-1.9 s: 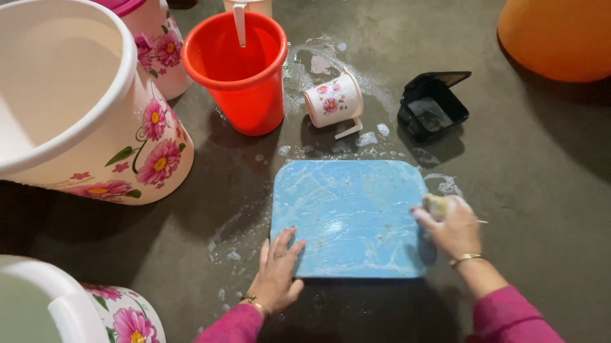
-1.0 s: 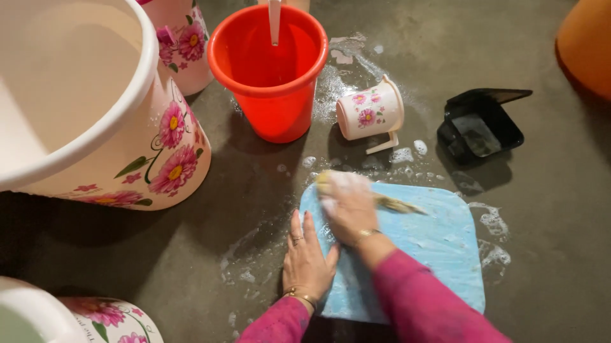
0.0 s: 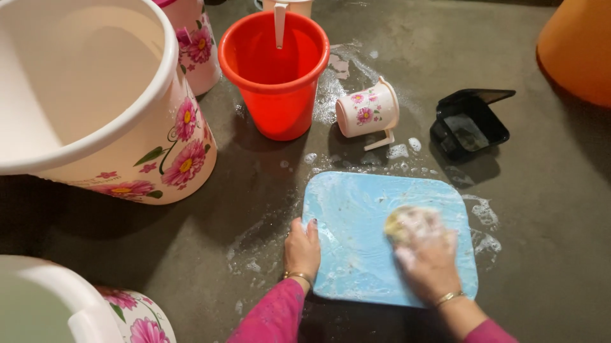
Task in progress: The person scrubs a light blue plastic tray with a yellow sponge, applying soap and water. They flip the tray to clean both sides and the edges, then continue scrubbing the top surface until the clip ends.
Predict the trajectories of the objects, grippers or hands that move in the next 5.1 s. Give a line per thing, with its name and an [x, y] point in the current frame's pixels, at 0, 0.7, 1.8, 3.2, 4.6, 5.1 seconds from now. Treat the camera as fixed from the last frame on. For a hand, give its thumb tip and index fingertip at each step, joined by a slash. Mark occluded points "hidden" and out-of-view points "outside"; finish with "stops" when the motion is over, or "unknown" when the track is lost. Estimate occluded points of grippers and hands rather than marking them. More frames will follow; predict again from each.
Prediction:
light blue plastic tray: [388, 238] [387, 239] [389, 241] [392, 233] [389, 234] [331, 191]
yellow sponge: [411, 227] [391, 211] [328, 266] [324, 182] [455, 205] [351, 125]
left hand: [313, 221]/[305, 221] [308, 229]/[297, 206] [293, 228]/[297, 215] [319, 229]/[299, 203] [342, 233]/[325, 200] [332, 226]/[300, 209]
right hand: [387, 254]/[389, 219] [373, 239]/[369, 212] [329, 285]/[322, 269] [325, 203]/[324, 198] [431, 214]/[444, 201] [346, 147]/[342, 132]

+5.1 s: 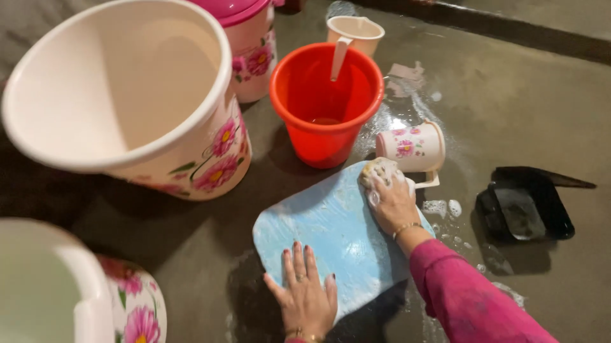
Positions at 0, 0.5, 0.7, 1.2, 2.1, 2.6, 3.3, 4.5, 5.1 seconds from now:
light blue plastic tray: [339, 243] [348, 236] [352, 242] [342, 244] [351, 242] [382, 233] [412, 218] [419, 223] [407, 221]
yellow sponge: [380, 177] [401, 218] [375, 194] [379, 205] [366, 238] [383, 221] [371, 250] [374, 242] [430, 228]
left hand: [330, 280]/[304, 251] [332, 269]/[307, 240] [331, 269]/[306, 241] [330, 273]/[307, 243] [321, 273]/[295, 248] [361, 289]/[306, 279] [393, 295]/[339, 255] [402, 315]/[347, 262] [385, 258]/[359, 231]
right hand: [369, 199]/[369, 181] [391, 254]/[383, 228] [370, 228]/[365, 209] [368, 235]/[370, 212] [373, 269]/[354, 246] [385, 246]/[379, 226] [386, 271]/[372, 248] [384, 261]/[372, 238] [434, 256]/[415, 234]

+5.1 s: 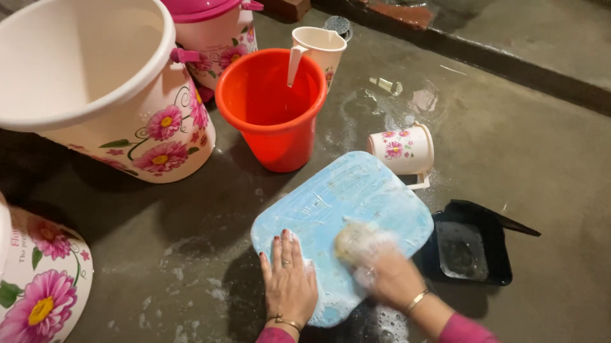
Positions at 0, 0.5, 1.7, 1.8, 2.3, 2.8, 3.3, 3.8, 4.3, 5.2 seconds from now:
light blue plastic tray: [341, 233] [346, 232] [349, 231] [349, 232] [349, 236] [351, 238] [328, 263] [314, 269] [312, 273] [311, 274]
yellow sponge: [359, 244] [341, 265] [349, 257] [382, 217] [328, 262] [294, 249] [313, 271] [337, 242] [382, 228] [385, 225]
left hand: [310, 267]/[291, 236] [314, 264]/[297, 229] [311, 260]/[297, 233] [311, 261]/[299, 234] [291, 262]/[278, 231] [285, 266]/[262, 246] [250, 266]/[229, 244] [322, 284]/[308, 250] [353, 297]/[337, 261] [361, 290]/[344, 254]
right hand: [357, 273]/[342, 248] [344, 290]/[338, 265] [352, 288]/[337, 259] [373, 248]/[357, 224] [331, 303]/[317, 272] [302, 270]/[291, 240] [322, 290]/[317, 256] [340, 268]/[333, 241] [374, 248]/[375, 229] [374, 244]/[379, 220]

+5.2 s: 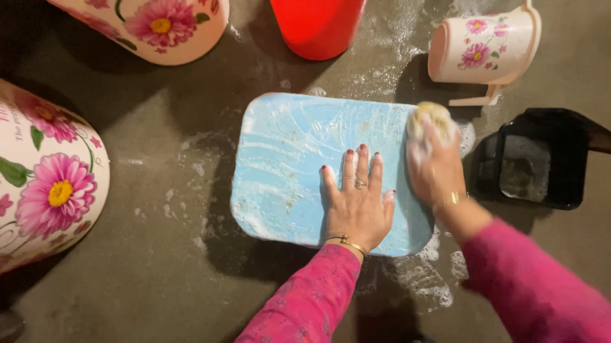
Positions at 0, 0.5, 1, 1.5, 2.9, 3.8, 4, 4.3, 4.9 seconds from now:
light blue plastic tray: [334, 174] [334, 174] [340, 173] [329, 179] [318, 163] [322, 159] [321, 160] [323, 160] [338, 158]
yellow sponge: [430, 125] [430, 142] [415, 151] [412, 125] [336, 67] [383, 129] [401, 155] [360, 77] [434, 120]
left hand: [390, 193]/[375, 154] [389, 194]/[374, 155] [389, 195]/[376, 154] [342, 260]/[379, 215] [336, 181]/[318, 143] [340, 179]/[323, 139] [341, 178]/[322, 138] [341, 178]/[323, 137] [368, 182]/[357, 140]
right hand: [411, 147]/[423, 118] [406, 174]/[409, 147] [395, 182]/[401, 149] [397, 131]/[405, 113] [334, 81]/[335, 65] [371, 155]/[370, 138] [388, 177]/[386, 154] [352, 102]/[356, 76] [401, 140]/[404, 127]

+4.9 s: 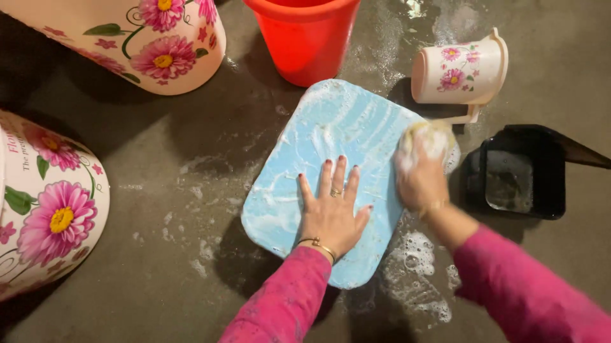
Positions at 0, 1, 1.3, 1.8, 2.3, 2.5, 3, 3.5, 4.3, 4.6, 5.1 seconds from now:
light blue plastic tray: [336, 183] [328, 171] [319, 156] [323, 167] [323, 169] [322, 167] [321, 172] [321, 166] stops
yellow sponge: [425, 143] [422, 133] [415, 168] [392, 115] [385, 97] [394, 113] [370, 96] [358, 141] [324, 114] [294, 190] [265, 150]
left hand: [365, 205]/[353, 165] [362, 232]/[376, 182] [344, 222]/[353, 181] [366, 195]/[361, 159] [369, 197]/[363, 160] [369, 197]/[363, 158] [362, 195]/[353, 159] [264, 185]/[244, 154] [263, 181]/[235, 155] stops
right hand: [395, 162]/[397, 150] [401, 144]/[404, 127] [391, 192]/[407, 163] [383, 134]/[383, 112] [383, 119]/[381, 95] [382, 143]/[372, 113] [347, 113]/[346, 98] [343, 172]/[339, 149] [310, 142]/[316, 111] [289, 218]/[273, 189] [270, 180]/[262, 150]

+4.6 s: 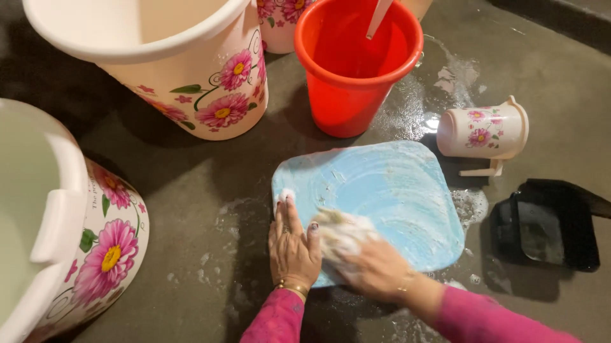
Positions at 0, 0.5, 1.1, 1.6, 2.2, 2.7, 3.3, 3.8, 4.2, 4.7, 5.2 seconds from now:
light blue plastic tray: [366, 212] [366, 210] [364, 212] [365, 216] [363, 213] [360, 208] [361, 206] [364, 212] [366, 211] [361, 227] [356, 225]
yellow sponge: [342, 233] [311, 194] [337, 175] [415, 146] [425, 149] [436, 203] [447, 218] [435, 169] [435, 169] [452, 203] [416, 167]
left hand: [312, 223]/[283, 197] [313, 223]/[286, 195] [316, 228]/[297, 198] [360, 231]/[343, 195] [369, 229]/[346, 197] [371, 228]/[348, 196] [373, 228]/[348, 195] [372, 230]/[349, 198] [375, 229]/[350, 196] [365, 233]/[350, 198] [362, 239]/[343, 204]
right hand: [337, 262]/[322, 232] [316, 223]/[308, 193] [334, 196]/[331, 168] [392, 168]/[399, 142] [410, 170]/[409, 145] [418, 233]/[417, 205] [427, 243]/[427, 213] [417, 191]/[424, 166] [423, 192]/[428, 166] [432, 211]/[447, 186] [394, 182]/[399, 160]

